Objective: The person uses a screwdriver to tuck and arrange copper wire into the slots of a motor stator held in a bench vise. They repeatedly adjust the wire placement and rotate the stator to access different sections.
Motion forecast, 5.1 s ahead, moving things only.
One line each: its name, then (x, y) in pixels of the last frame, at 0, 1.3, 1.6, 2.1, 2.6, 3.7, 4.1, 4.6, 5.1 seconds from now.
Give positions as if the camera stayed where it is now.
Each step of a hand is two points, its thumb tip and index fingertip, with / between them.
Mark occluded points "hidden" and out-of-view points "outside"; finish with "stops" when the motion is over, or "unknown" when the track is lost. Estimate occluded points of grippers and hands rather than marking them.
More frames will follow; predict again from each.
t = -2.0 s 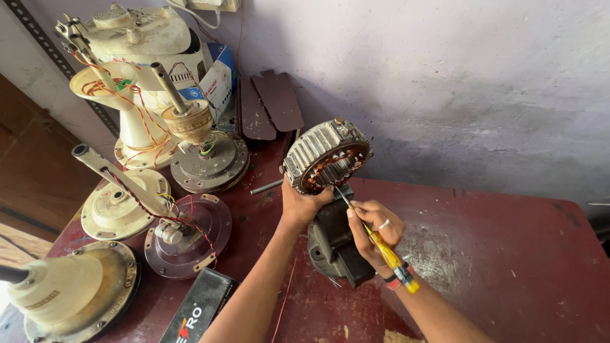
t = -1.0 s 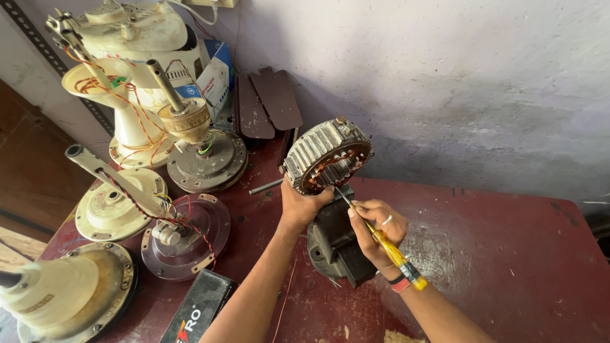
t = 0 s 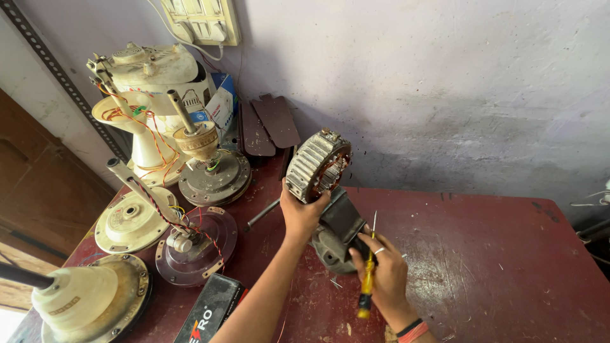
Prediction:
yellow-handled screwdriver: (369, 267) (436, 316) (432, 316) (399, 323) (370, 292) stops
motor stator in ribbed housing: (317, 167) (316, 177) (316, 181) (316, 185) (313, 187) (315, 184) stops
dark metal bench vise: (337, 229) (318, 224) (314, 233) (316, 241) stops
copper wire strand: hidden hidden hidden hidden hidden hidden hidden (349, 266) outside
left hand: (328, 191)/(306, 175) (289, 227)/(283, 223) (308, 244)/(298, 242) (305, 222)/(273, 179) (319, 215)/(314, 189) (316, 211)/(310, 191) (316, 213)/(311, 193) (314, 212)/(310, 191) (313, 209)/(312, 191)
right hand: (349, 253)/(359, 238) (426, 298)/(430, 287) (423, 299)/(427, 289) (418, 324)/(417, 296) (362, 264)/(375, 240) (364, 261)/(364, 260) (382, 268)/(382, 266) outside (318, 208)/(341, 174)

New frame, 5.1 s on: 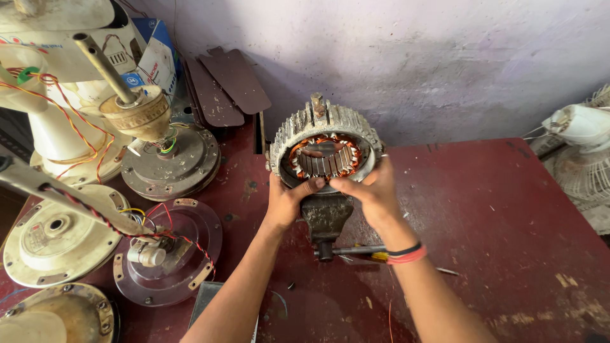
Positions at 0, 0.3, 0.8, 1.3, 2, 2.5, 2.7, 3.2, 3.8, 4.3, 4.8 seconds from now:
copper wire strand: (390, 319) (389, 307) (382, 292) (376, 284) (347, 247) (330, 225) (323, 265) (318, 254) (318, 289) (314, 231) (308, 250)
right hand: (336, 180)/(351, 137) (326, 176)/(337, 143) (324, 180)/(331, 147) (321, 179)/(332, 143) (328, 190)/(354, 153) (333, 261)/(331, 255) (316, 326)/(313, 316) (334, 258)/(326, 228) (313, 251)/(321, 247) outside (311, 259)/(310, 245)

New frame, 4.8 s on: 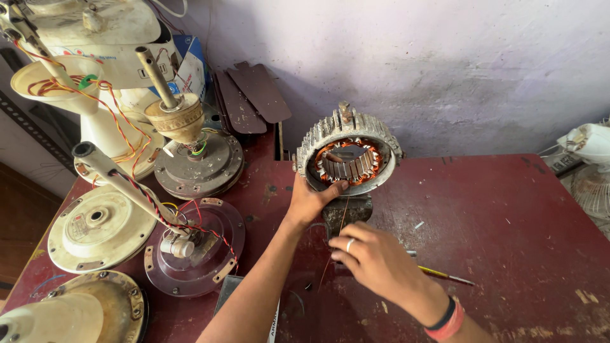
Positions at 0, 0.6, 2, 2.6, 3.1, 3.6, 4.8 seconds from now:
copper wire strand: (333, 248) hidden (357, 254) (359, 224) (370, 268) (372, 267) (367, 230)
right hand: (335, 256)/(334, 244) (361, 253)/(358, 238) (347, 170)/(353, 169) (357, 251)/(353, 258) (358, 186)/(358, 195) (355, 189)/(354, 192) (360, 235)/(360, 227)

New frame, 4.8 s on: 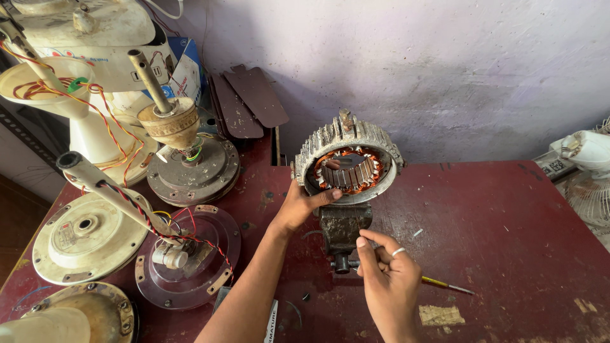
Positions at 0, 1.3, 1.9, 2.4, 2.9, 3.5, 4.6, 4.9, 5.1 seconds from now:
copper wire strand: (367, 238) (352, 240) (350, 234) (349, 240) (350, 262) (351, 288) (343, 307) (334, 289) (334, 286)
right hand: (360, 244)/(360, 235) (346, 190)/(354, 156) (346, 194)/(354, 160) (343, 193)/(356, 158) (341, 217)/(353, 208) outside outside (343, 340)/(317, 314) (351, 238)/(347, 219)

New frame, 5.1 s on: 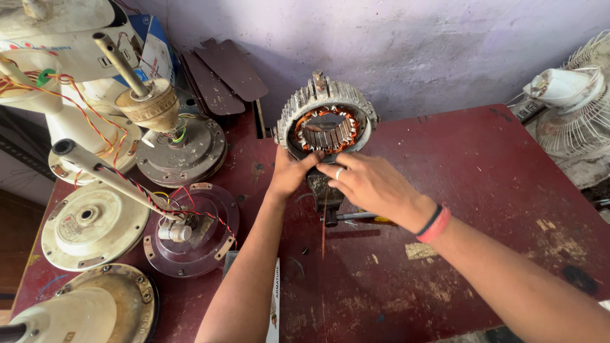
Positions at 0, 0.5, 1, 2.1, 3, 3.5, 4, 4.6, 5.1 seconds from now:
copper wire strand: (324, 233) (326, 244) (320, 229) (318, 241) (325, 232) (313, 273) (302, 311) (328, 281) hidden
left hand: (322, 155)/(316, 137) (323, 158)/(314, 134) (323, 157)/(314, 133) (321, 168)/(294, 155) (321, 268)/(332, 262) unknown
right hand: (335, 190)/(329, 175) (321, 330)/(314, 324) (342, 153)/(364, 110) (326, 157)/(330, 133) (330, 154)/(335, 128) (329, 155)/(339, 120) (325, 151)/(334, 119) (329, 151)/(333, 127) (330, 152)/(336, 124)

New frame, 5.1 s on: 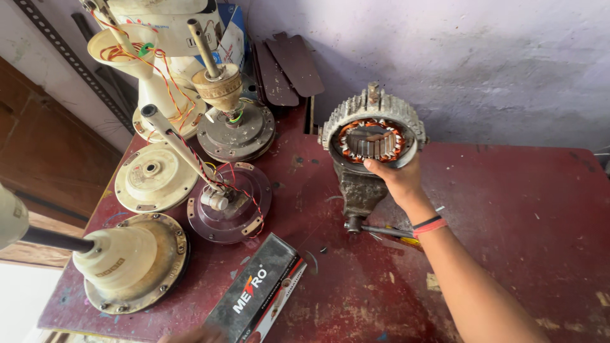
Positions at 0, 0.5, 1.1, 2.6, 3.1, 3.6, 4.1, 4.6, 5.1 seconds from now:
motor stator in ribbed housing: (373, 131) (371, 132) (367, 129) (366, 131) (366, 133) (365, 132) (358, 131) (360, 129) (366, 128)
copper wire strand: hidden hidden (327, 273) (345, 254) (352, 239) (344, 251) (329, 251) (363, 255) (349, 238)
left hand: (238, 301)/(242, 301) (200, 310)/(199, 315) (324, 189)/(319, 186) (365, 162)/(356, 130) (358, 163)/(356, 137) (358, 162)/(353, 137) (363, 161)/(348, 137) (360, 162)/(350, 138) (350, 157)/(347, 141)
right hand: (366, 161)/(379, 134) (363, 161)/(376, 135) (364, 163)/(378, 133) (364, 163)/(370, 141) (360, 163)/(373, 136) (368, 179)/(388, 172) (336, 209)/(346, 195) (362, 171)/(367, 169) (354, 142)/(359, 141)

